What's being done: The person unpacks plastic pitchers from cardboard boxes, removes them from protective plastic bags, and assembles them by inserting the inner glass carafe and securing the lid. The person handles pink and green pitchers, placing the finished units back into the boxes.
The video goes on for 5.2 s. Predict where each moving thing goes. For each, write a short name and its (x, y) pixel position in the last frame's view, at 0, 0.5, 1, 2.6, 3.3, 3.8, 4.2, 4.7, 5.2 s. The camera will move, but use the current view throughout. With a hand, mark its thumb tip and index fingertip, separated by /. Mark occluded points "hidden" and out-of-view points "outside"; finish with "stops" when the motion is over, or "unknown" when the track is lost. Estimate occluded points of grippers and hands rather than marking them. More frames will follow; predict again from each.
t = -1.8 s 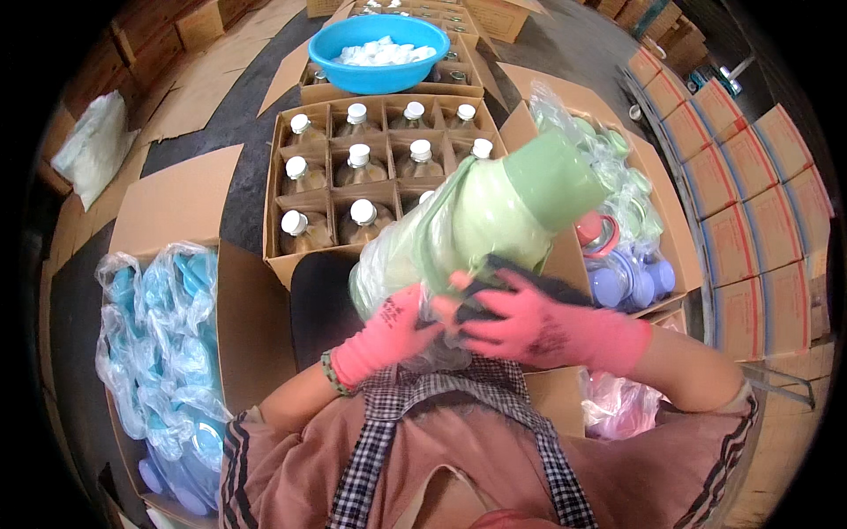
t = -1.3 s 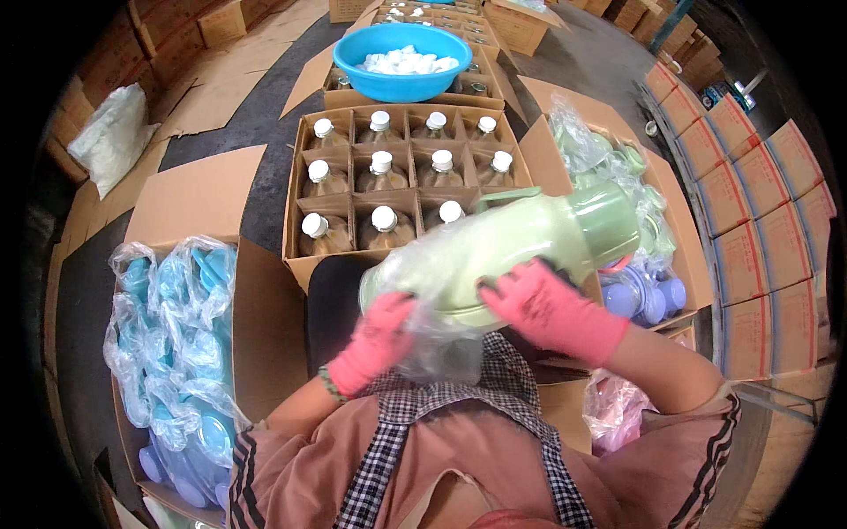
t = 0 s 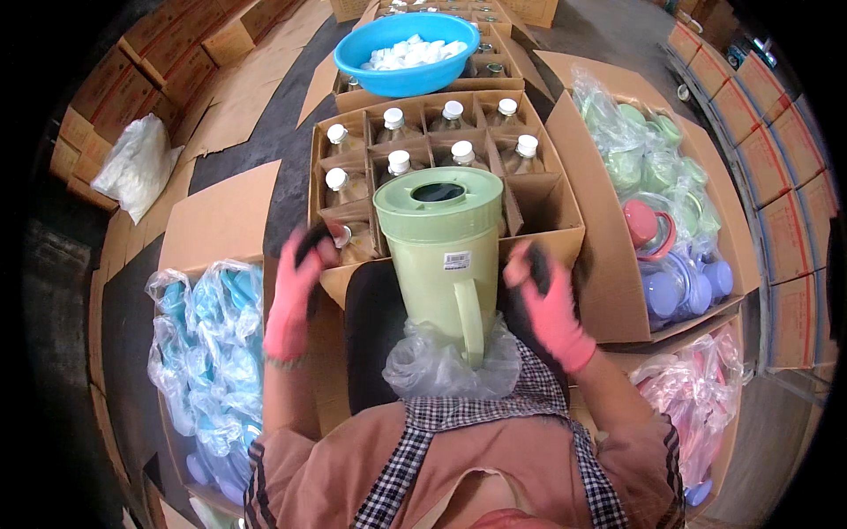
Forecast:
green round base lid: (438, 196) (446, 197) (428, 197) (349, 174) (294, 183) (247, 200) (346, 240) (334, 231) (432, 143)
silver glass carafe liner: hidden hidden hidden hidden (516, 79) (358, 85) (439, 147) (445, 218) (448, 219)
left hand: (328, 248)/(333, 232) (410, 225)/(407, 179) (359, 189)/(373, 178) (320, 204)/(332, 187) (312, 199)/(318, 174) (302, 150)/(313, 141) (338, 202)/(375, 189) (340, 195)/(370, 185) (389, 174)/(361, 108)
right hand: (510, 269)/(514, 252) (503, 180)/(495, 171) (481, 184)/(481, 166) (486, 209)/(491, 201) (642, 56)/(644, 76) (457, 179)/(455, 137) (487, 162)/(505, 109) (459, 242)/(454, 207) (520, 77)/(470, 85)

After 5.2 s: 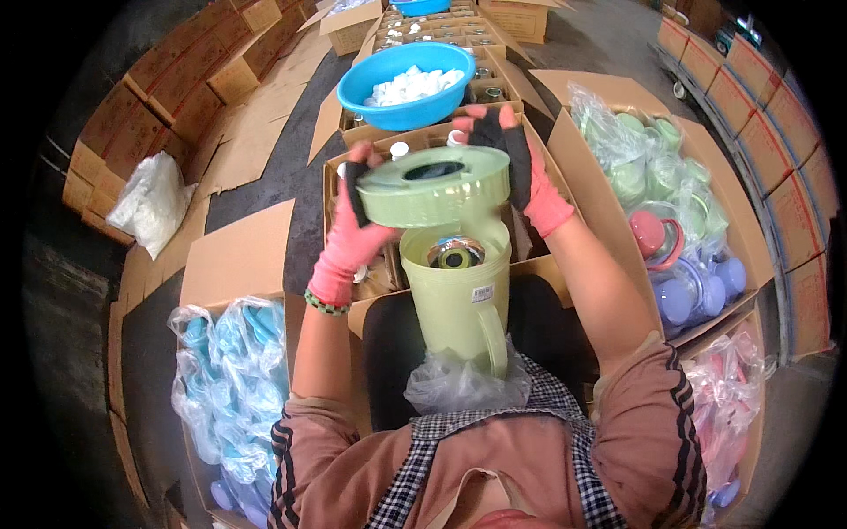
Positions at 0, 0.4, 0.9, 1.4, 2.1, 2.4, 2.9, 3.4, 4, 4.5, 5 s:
green plastic pitcher body: (459, 299) (463, 301) (472, 313) (471, 317) (469, 324) (474, 319) (455, 320) (477, 319) (479, 347) (473, 333) (482, 319)
green round base lid: (434, 183) (453, 235) (462, 246) (460, 249) (460, 254) (462, 251) (452, 251) (479, 249) (494, 287) (479, 270) (488, 247)
clear plastic bag: (463, 384) (463, 384) (463, 384) (463, 384) (463, 384) (463, 384) (463, 384) (463, 384) (463, 384) (463, 384) (416, 377)
left hand: (396, 216)/(365, 153) (395, 247)/(413, 214) (434, 319)/(421, 222) (420, 301)/(414, 240) (435, 314)/(434, 267) (417, 272)/(408, 238) (389, 231)/(398, 224) (428, 258)/(408, 230) (433, 237)/(467, 244) (406, 252)/(424, 253) (344, 373)/(338, 359)
right hand: (510, 110)/(465, 121) (503, 187)/(475, 192) (512, 306)/(503, 230) (510, 294)/(504, 245) (508, 301)/(503, 252) (507, 193)/(486, 199) (510, 242)/(502, 227) (522, 202)/(501, 208) (479, 295)/(491, 282) (491, 268)/(496, 272) (497, 349)/(489, 364)

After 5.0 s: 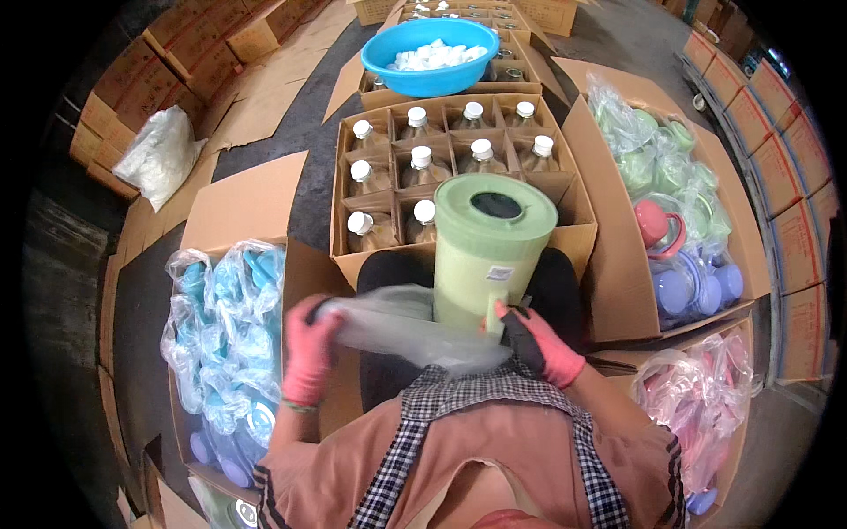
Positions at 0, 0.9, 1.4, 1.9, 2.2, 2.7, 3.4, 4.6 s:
green plastic pitcher body: (483, 275) (482, 266) (482, 266) (482, 266) (482, 266) (465, 267) (563, 231) (653, 310)
green round base lid: (495, 209) (492, 189) (492, 189) (492, 189) (492, 189) (479, 201) (628, 159) (752, 248)
clear plastic bag: (410, 331) (470, 156) (502, 106) (472, 103) (476, 141) (475, 199) (544, 194) (656, 242)
left hand: (338, 319)/(333, 304) (443, 304)/(434, 237) (356, 122)/(326, 107) (421, 103)/(423, 86) (405, 207)/(409, 199) (428, 363)/(436, 351) (424, 246)/(428, 205) (554, 237)/(568, 259)
right hand: (496, 307)/(485, 324) (482, 223)/(475, 198) (556, 205)/(553, 184) (563, 216)/(551, 189) (556, 251)/(553, 235) (456, 349)/(468, 334) (571, 283)/(602, 263) (633, 376)/(677, 353)

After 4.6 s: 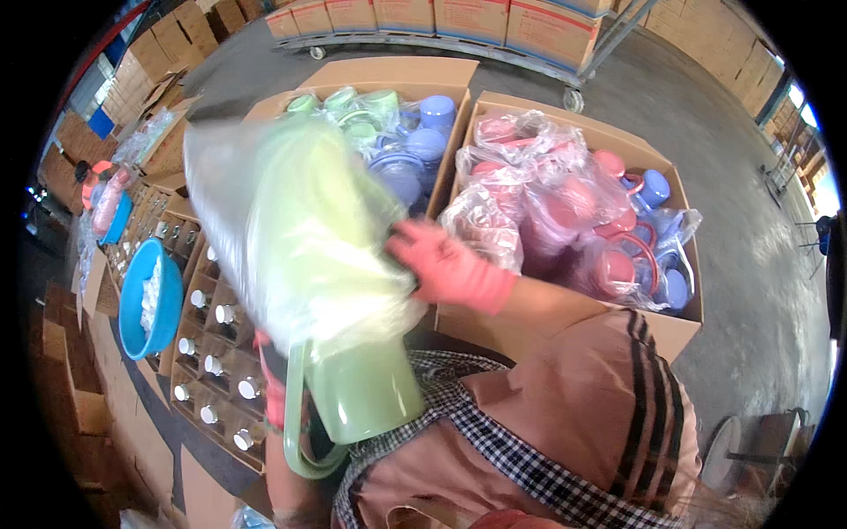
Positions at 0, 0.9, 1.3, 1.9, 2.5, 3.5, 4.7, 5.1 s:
green plastic pitcher body: (331, 271) (565, 253) (564, 268) (559, 250) (555, 266) (564, 264) (558, 259) (558, 259)
clear plastic bag: (298, 231) (551, 248) (553, 249) (526, 232) (542, 252) (546, 244) (546, 244) hidden
pink plastic pitcher body: hidden hidden hidden hidden hidden hidden (340, 139) (173, 358)
clear plastic bag: hidden hidden hidden hidden hidden hidden (315, 123) (131, 335)
left hand: (265, 326)/(303, 307) (484, 323)/(499, 288) (387, 308)/(399, 292) (356, 307)/(373, 296) (351, 309)/(370, 299) (350, 310)/(367, 301) (283, 330)/(284, 302) (213, 389)/(202, 386)
right hand: (414, 291)/(398, 243) (588, 282)/(585, 280) (570, 242)/(584, 239) (581, 226)/(581, 225) (549, 239)/(564, 234) (587, 273)/(584, 269) (309, 58)/(231, 39) (92, 377)/(55, 385)

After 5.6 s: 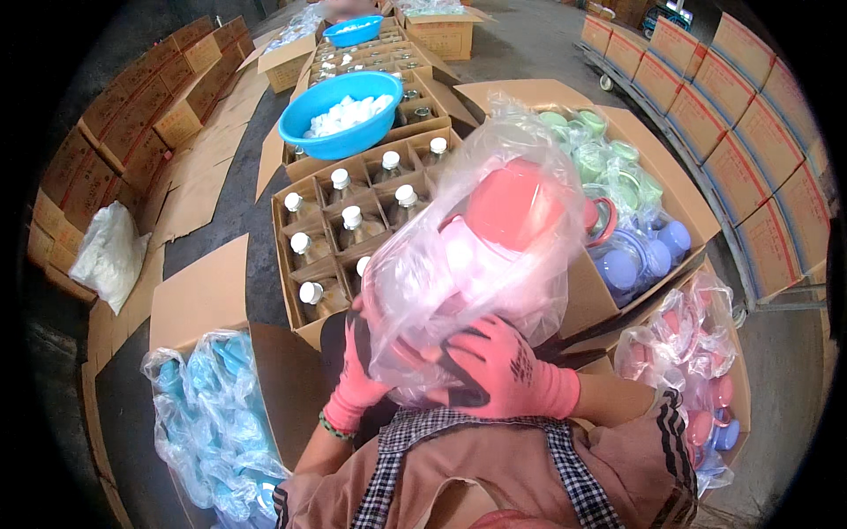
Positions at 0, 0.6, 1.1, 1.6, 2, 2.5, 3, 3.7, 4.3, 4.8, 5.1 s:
pink plastic pitcher body: (470, 271) (452, 276) (480, 283) (465, 269) (468, 284) (497, 311) (470, 309) (378, 297) (426, 310) (406, 302) (417, 306)
pink round base lid: hidden hidden hidden hidden hidden hidden hidden (327, 237) (388, 237) (399, 230) (383, 230)
clear plastic bag: (476, 245) (415, 343) (429, 338) (434, 341) (418, 340) (436, 334) (408, 352) (406, 388) stops
left hand: (412, 375)/(373, 317) (412, 380)/(371, 334) (421, 378)/(401, 348) (427, 381)/(394, 343) (420, 385)/(383, 340) (444, 366)/(427, 324) (388, 384)/(381, 358) (391, 398)/(393, 376) (322, 342)/(328, 319) (414, 261)/(397, 229) (375, 252)/(352, 228)
right hand: (447, 400)/(441, 353) (487, 370)/(490, 326) (635, 223)/(600, 203) (528, 109)/(498, 130) (522, 177)/(512, 135) (580, 205)/(588, 218) (468, 304)/(440, 283) (440, 353)/(451, 318) (467, 371)/(457, 375) (443, 186)/(421, 201) (436, 186)/(414, 193)

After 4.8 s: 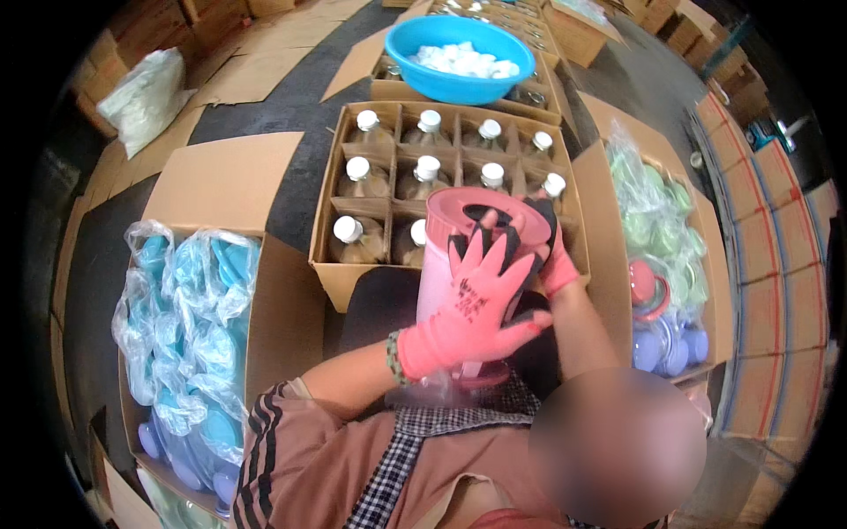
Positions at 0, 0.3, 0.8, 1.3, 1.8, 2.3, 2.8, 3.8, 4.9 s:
pink plastic pitcher body: (447, 291) (460, 303) (438, 299) (438, 299) (438, 299) (438, 299) (438, 299) (438, 299) (439, 334)
pink round base lid: (487, 220) (472, 212) (342, 150) (315, 157) (307, 162) (258, 191) (338, 222) (328, 198) (474, 241)
silver glass carafe liner: (413, 243) hidden hidden hidden (469, 165) (423, 77) (474, 162) (467, 242) hidden
left hand: (502, 273)/(500, 228) (459, 239)/(446, 197) (328, 176)/(337, 156) (293, 189)/(302, 172) (287, 194)/(299, 172) (342, 120)/(375, 113) (347, 180)/(368, 168) (356, 172)/(378, 155) (423, 309)/(434, 221)
right hand: (546, 194)/(512, 195) (545, 195)/(514, 185) (466, 200)/(470, 195) (437, 252)/(446, 239) (509, 111)/(522, 98) (538, 191)/(536, 157) (516, 169)/(519, 145) (482, 194)/(466, 174) (507, 307)/(524, 237)

